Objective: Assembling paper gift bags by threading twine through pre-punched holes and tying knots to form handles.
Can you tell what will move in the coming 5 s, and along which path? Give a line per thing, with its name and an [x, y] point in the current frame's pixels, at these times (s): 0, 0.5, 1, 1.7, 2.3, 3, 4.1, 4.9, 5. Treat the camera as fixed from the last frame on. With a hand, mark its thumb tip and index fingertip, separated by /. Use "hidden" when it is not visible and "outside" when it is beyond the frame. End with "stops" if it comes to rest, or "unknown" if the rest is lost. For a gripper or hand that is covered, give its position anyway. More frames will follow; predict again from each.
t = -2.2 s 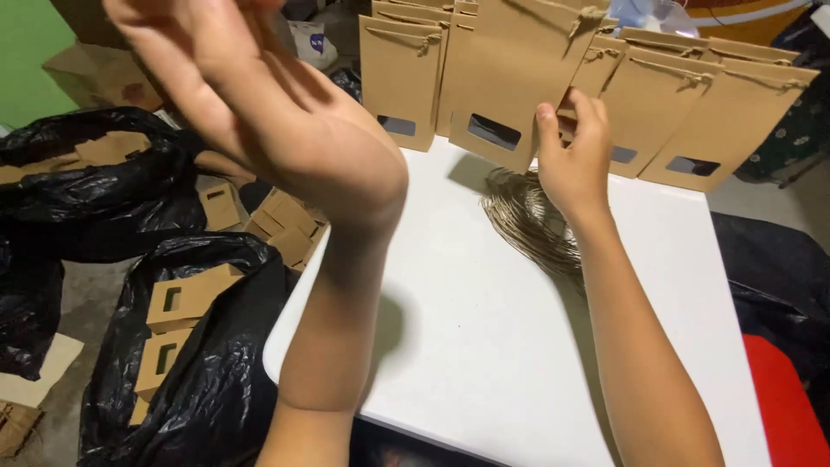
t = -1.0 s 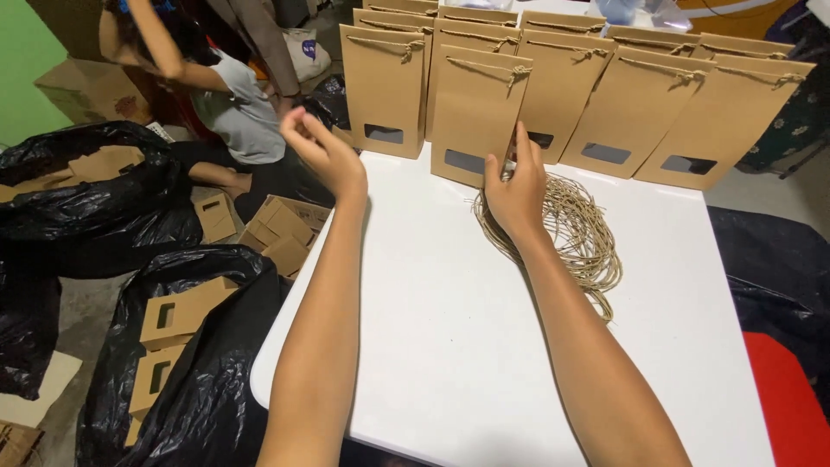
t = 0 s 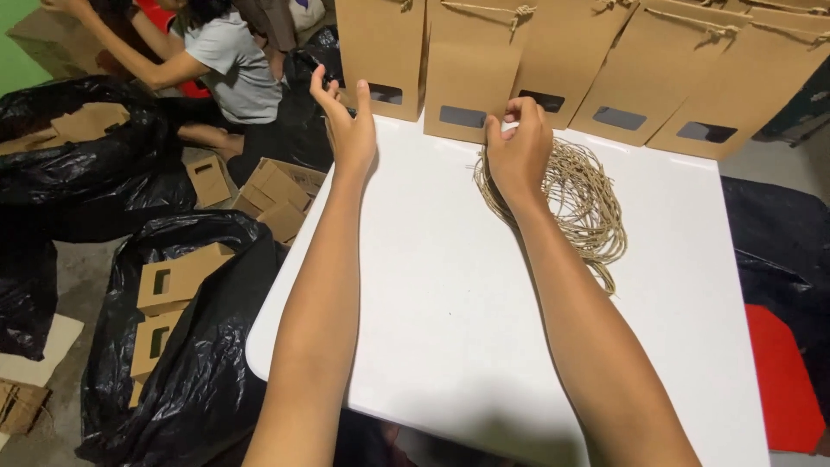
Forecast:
coiled bundle of twine: [558, 208] [558, 208] [558, 208] [558, 208] [558, 208] [558, 208] [537, 203] [542, 211] [543, 220]
single strand of twine: hidden hidden hidden hidden hidden hidden [441, 145] [398, 160] [400, 262]
left hand: [360, 82]/[323, 67] [360, 86]/[327, 69] [361, 88]/[330, 71] [359, 88]/[328, 72] [349, 90]/[322, 76] [398, 144]/[363, 112] [388, 124]/[400, 121] [353, 127]/[365, 121] [429, 155]/[435, 151]
right hand: [494, 117]/[504, 117] [489, 113]/[499, 112] [490, 113]/[499, 112] [474, 131]/[475, 137] [473, 132]/[481, 136] [500, 243]/[503, 231] [533, 212]/[527, 203] [508, 251]/[506, 228] [492, 270]/[529, 226]

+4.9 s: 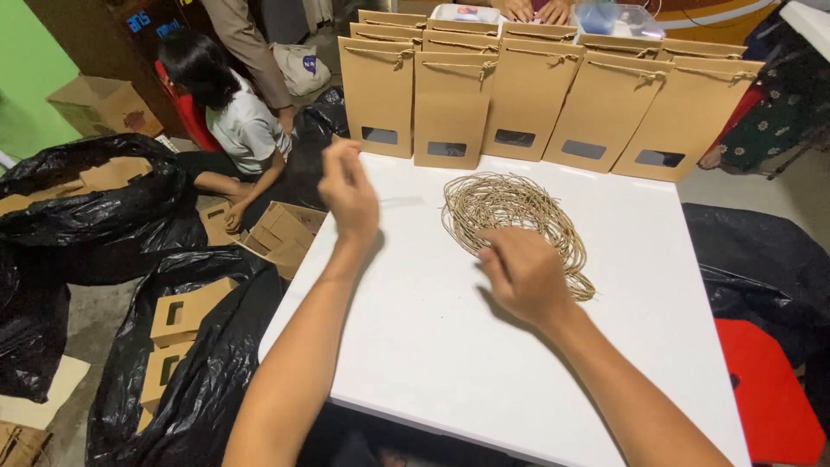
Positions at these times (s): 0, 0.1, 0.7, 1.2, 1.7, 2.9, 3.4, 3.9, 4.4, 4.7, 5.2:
single strand of twine: [389, 182] [393, 264] [440, 246] [410, 249] [417, 256] [409, 249] [424, 259] [439, 265] [428, 254] [420, 246] [420, 246]
brown paper gift bag with window: [144, 420] [144, 420] [144, 420] [144, 420] [160, 426] hidden [120, 420] [255, 335] [473, 198] [487, 225] [492, 222]
left hand: [352, 155]/[362, 151] [413, 175]/[419, 172] [421, 191]/[421, 205] [330, 183]/[314, 162] [160, 423]/[178, 431] unknown
right hand: [482, 250]/[480, 232] [467, 263]/[493, 224] [417, 341]/[419, 323] [406, 333]/[405, 330] [394, 348]/[385, 343] [393, 339]/[386, 340] [393, 338]/[388, 341] [401, 324]/[392, 318] [536, 208]/[522, 223] [540, 212]/[529, 202] [548, 208]/[526, 192]

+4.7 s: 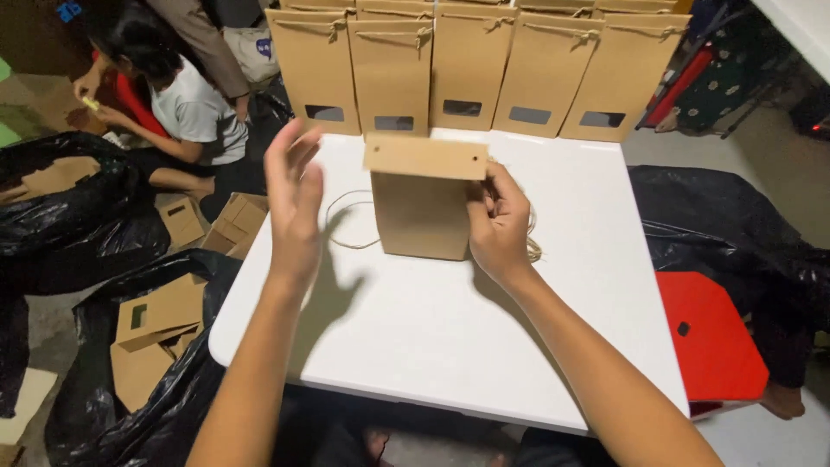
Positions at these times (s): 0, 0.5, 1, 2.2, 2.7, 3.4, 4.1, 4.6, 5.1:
single strand of twine: [337, 231] [337, 231] [444, 185] [388, 201] [391, 199] [398, 199] [367, 187] [367, 195] [364, 195]
brown paper gift bag with window: [423, 197] [410, 192] [397, 189] [438, 189] [423, 183] [408, 177] [389, 176] [380, 171] [370, 171]
left hand: [328, 170]/[301, 127] [411, 150]/[396, 117] [372, 173]/[386, 179] [420, 214]/[406, 170] [415, 205]/[413, 169] [403, 199]/[408, 171] [417, 216]/[432, 196] [411, 216]/[430, 198] [405, 218]/[427, 197]
right hand: [475, 182]/[464, 172] [479, 176]/[459, 162] [477, 182]/[490, 180] [416, 205]/[419, 209] [423, 207]/[426, 216] [426, 216]/[434, 224] [431, 223]/[431, 232] [423, 230]/[429, 227] [419, 238]/[425, 229]

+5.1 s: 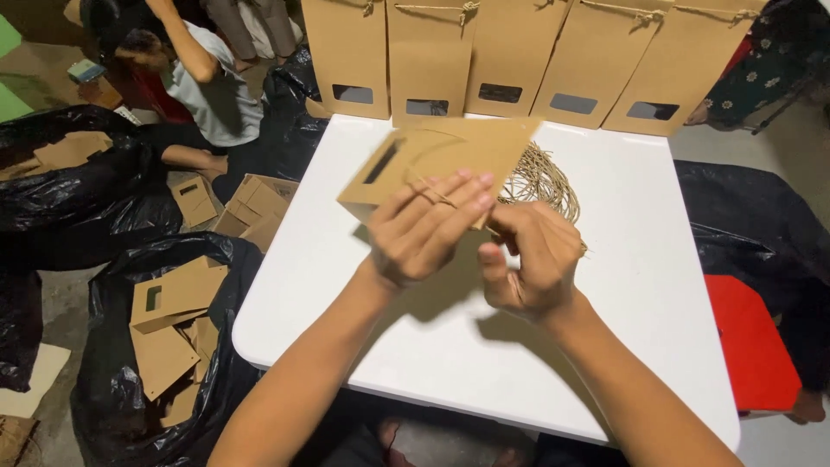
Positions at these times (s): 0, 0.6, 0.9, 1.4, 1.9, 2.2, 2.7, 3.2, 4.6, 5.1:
coiled bundle of twine: [534, 182] [534, 182] [534, 182] [534, 182] [534, 182] [511, 177] [443, 202] [387, 202] stops
single strand of twine: [438, 195] [468, 212] [447, 195] [430, 142] [421, 157] [424, 176] [377, 200] [497, 174] [490, 241] [569, 161]
brown paper gift bag with window: [441, 166] [437, 157] [426, 136] [387, 138] [405, 152] [423, 159] [358, 128] [492, 155] [531, 175] [529, 167]
left hand: [472, 220]/[498, 197] [467, 199]/[485, 181] [404, 181]/[439, 105] [346, 140]/[346, 115] [352, 143]/[352, 116] [376, 148]/[380, 122] [342, 183]/[318, 133] [448, 125]/[458, 94] [493, 207]/[505, 164] [505, 208]/[523, 186]
right hand: [482, 241]/[483, 230] [488, 222]/[483, 223] [500, 212]/[497, 198] [626, 136]/[578, 145] [635, 134]/[604, 141] [517, 178]/[508, 193] [431, 225]/[426, 231] [592, 164]/[565, 180] [572, 159]/[552, 203] [576, 155]/[557, 204]

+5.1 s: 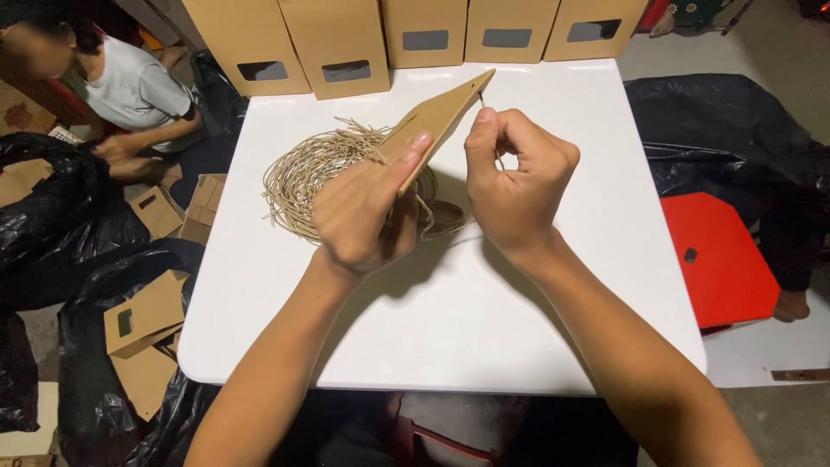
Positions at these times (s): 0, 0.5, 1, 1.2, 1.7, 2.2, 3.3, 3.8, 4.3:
single strand of twine: [482, 110] [391, 169] [393, 179] [396, 175] [524, 190] [505, 238] [444, 133] [440, 108] [435, 105]
brown paper gift bag with window: [425, 130] [410, 134] [410, 141] [405, 143] [392, 150] [418, 151] [437, 227] [429, 220] [427, 212]
left hand: [411, 181]/[422, 154] [447, 210]/[468, 188] [466, 214]/[473, 199] [466, 209]/[469, 199] [452, 192]/[450, 193] [401, 184]/[427, 170] [406, 131]/[425, 116] [391, 135]/[406, 131] [383, 133]/[399, 126]
right hand: [487, 102]/[480, 161] [517, 97]/[485, 138] [516, 74]/[497, 98] [503, 81]/[497, 104] [554, 67]/[557, 86] [573, 67]/[570, 87] [423, 151]/[434, 113] [512, 122]/[479, 107] [529, 53]/[523, 67]

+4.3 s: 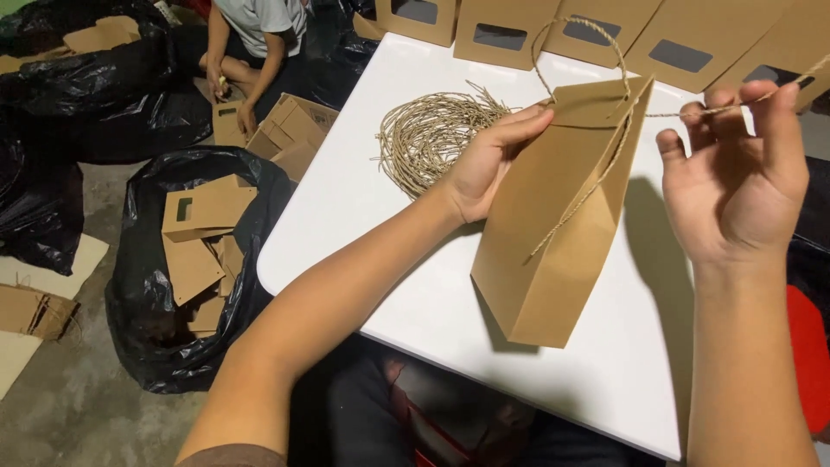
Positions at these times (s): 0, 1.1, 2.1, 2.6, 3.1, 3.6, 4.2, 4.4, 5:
single strand of twine: [625, 106] [648, 102] [636, 85] [677, 116] [621, 94] [613, 78] [680, 106] [707, 105] [805, 95]
brown paper gift bag with window: [560, 214] [556, 225] [558, 222] [581, 234] [557, 229] [546, 253] [576, 214] [604, 214] [656, 223]
left hand: [551, 117]/[570, 116] [560, 130]/[579, 128] [559, 135]/[579, 133] [571, 134]/[579, 139] [561, 138]/[583, 139] [581, 171]/[604, 174] [593, 160]/[635, 197] [581, 141]/[612, 193] [714, 185]/[734, 139]
right hand: [783, 85]/[758, 98] [688, 162]/[665, 138] [662, 140]/[661, 137] [788, 145]/[783, 141] [821, 129]/outside [662, 137]/[639, 119] [749, 105]/[721, 139] [781, 97]/[747, 139] [747, 127]/[751, 148]

